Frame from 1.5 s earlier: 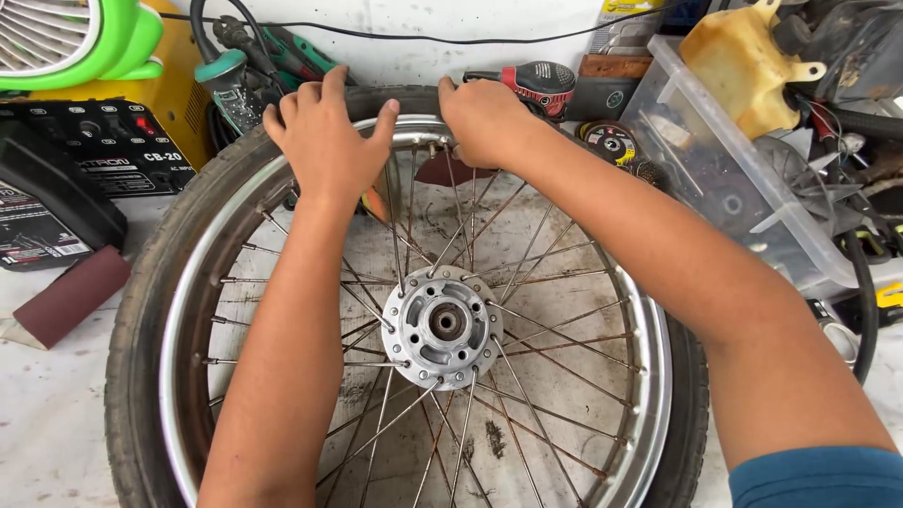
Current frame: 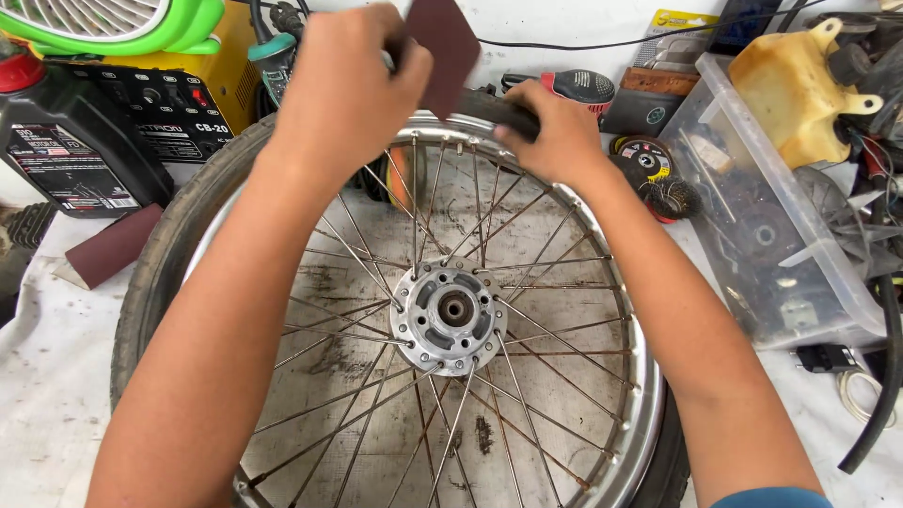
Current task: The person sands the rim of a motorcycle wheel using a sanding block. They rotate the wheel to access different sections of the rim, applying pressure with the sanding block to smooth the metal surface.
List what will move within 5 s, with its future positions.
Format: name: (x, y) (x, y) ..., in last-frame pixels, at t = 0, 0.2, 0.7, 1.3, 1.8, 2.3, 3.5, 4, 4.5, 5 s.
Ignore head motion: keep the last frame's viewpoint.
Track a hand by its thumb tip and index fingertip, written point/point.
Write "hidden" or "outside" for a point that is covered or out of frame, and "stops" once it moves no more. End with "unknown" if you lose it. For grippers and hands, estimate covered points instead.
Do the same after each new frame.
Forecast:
small maroon sandpaper sheet: (443, 51) (440, 61) (469, 117) (499, 107) (509, 115) (471, 155) (457, 178) (459, 166) stops
left hand: (419, 56)/(391, 89) (399, 66)/(379, 85) (454, 134)/(436, 147) (444, 138)/(486, 92) (471, 129)/(439, 75) (399, 147)/(376, 98) stops
right hand: (500, 136)/(505, 103) (518, 102)/(517, 61) (485, 115)/(475, 96) (521, 123)/(495, 68) (508, 97)/(528, 88) (485, 138)/(489, 98) (457, 127)/(465, 146) (459, 148)/(458, 155) (468, 141)/(458, 139) (480, 128)/(462, 122)

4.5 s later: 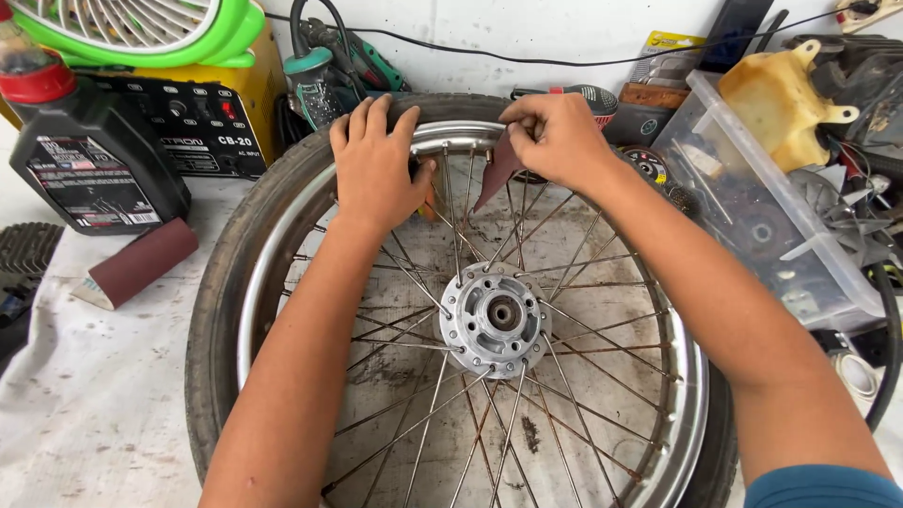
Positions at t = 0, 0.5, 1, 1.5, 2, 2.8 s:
right hand: (507, 151)/(496, 148) (519, 138)/(503, 132) (507, 129)/(496, 119) (498, 122)/(497, 115) (504, 133)/(498, 132) (506, 144)/(508, 146)

